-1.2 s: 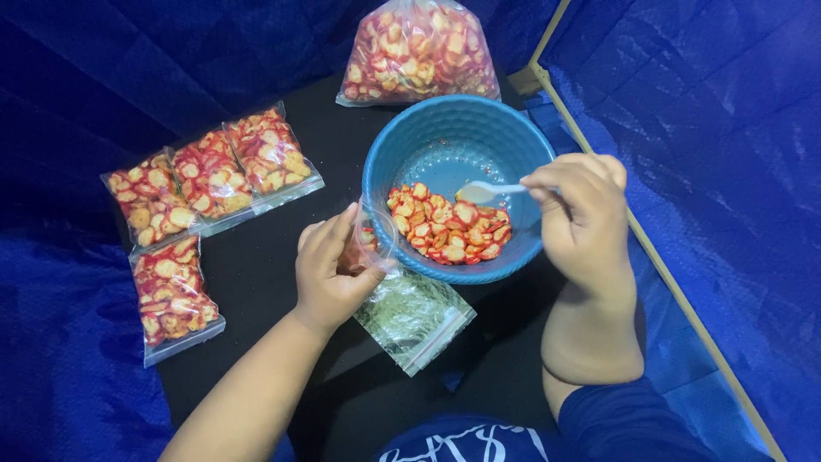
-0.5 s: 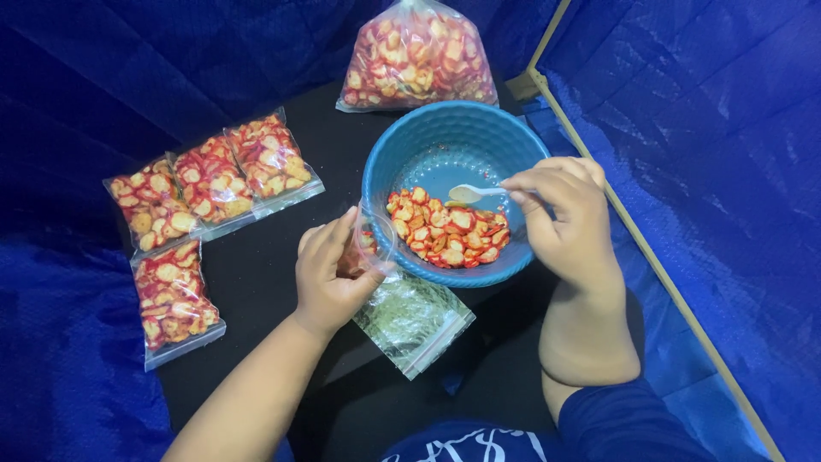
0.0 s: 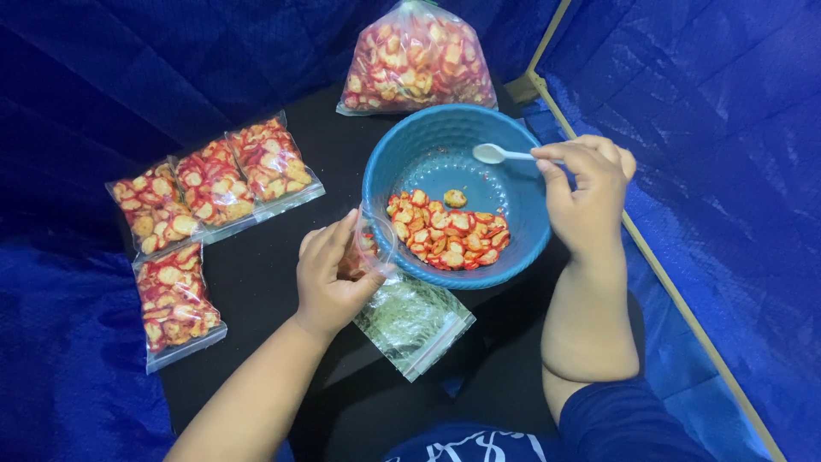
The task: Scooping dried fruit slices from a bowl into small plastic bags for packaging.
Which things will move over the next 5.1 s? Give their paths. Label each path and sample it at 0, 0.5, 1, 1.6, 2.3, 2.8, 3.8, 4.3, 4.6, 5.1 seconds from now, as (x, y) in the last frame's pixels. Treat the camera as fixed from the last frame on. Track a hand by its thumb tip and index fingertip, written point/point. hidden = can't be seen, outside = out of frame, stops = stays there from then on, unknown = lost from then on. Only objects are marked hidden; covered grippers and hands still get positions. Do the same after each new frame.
white plastic spoon: (508, 155) (524, 180) (491, 182) (494, 176) (432, 228) (461, 174) (500, 215) (499, 210) (503, 189) (507, 182)
round yellowish fruit slice: (454, 198) (454, 198) (449, 200) (442, 184) hidden hidden hidden hidden hidden hidden
right hand: (540, 157)/(535, 155) (552, 170)/(543, 175) (529, 174)/(526, 173) (548, 166)/(543, 153) (487, 251)/(482, 248) (490, 190)/(485, 192) (530, 210)/(526, 219) (535, 203)/(529, 212) (541, 177)/(533, 182) (547, 166)/(539, 162)

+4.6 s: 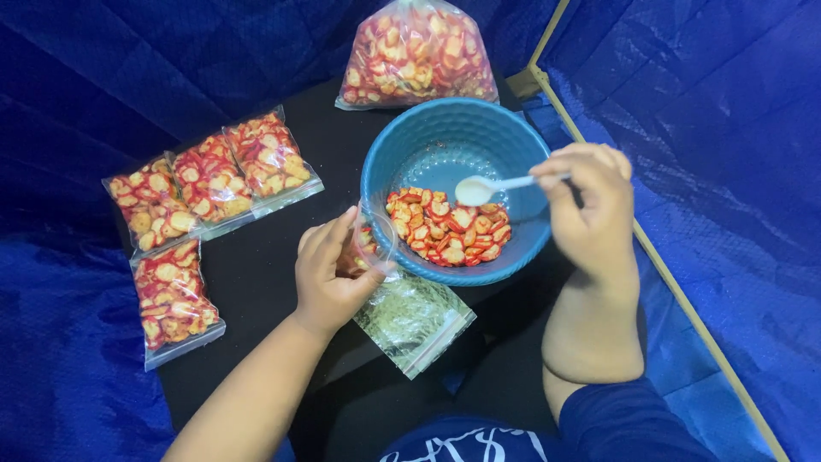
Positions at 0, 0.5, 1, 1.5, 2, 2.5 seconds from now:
white plastic spoon: (503, 185) (507, 177) (505, 176) (444, 212) (474, 178) (475, 186)
red-edged fruit slice: hidden (458, 203) (459, 196) (382, 219) hidden hidden
right hand: (541, 172)/(534, 178) (548, 161)/(540, 157) (549, 154)/(540, 145) (505, 215)/(503, 210) (506, 183)/(504, 179) (517, 184)/(510, 171)

